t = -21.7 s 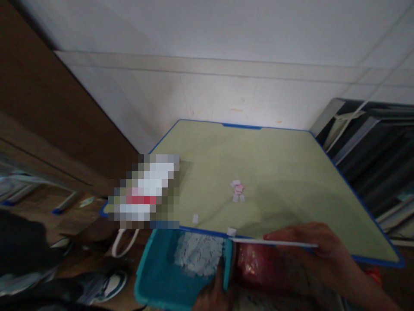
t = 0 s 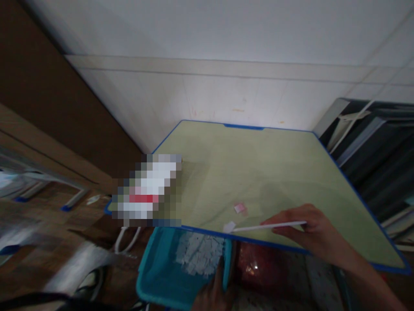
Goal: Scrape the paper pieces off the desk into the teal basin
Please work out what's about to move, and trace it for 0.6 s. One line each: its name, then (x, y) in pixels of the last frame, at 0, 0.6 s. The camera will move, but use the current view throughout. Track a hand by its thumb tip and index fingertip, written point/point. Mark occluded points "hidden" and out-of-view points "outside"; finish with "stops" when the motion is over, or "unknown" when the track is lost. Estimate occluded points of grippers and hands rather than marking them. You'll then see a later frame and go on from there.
flat white scraper: (268, 226) (257, 216)
white paper piece: (229, 227) (219, 222)
right hand: (276, 229)/(265, 226) (261, 218)/(254, 221)

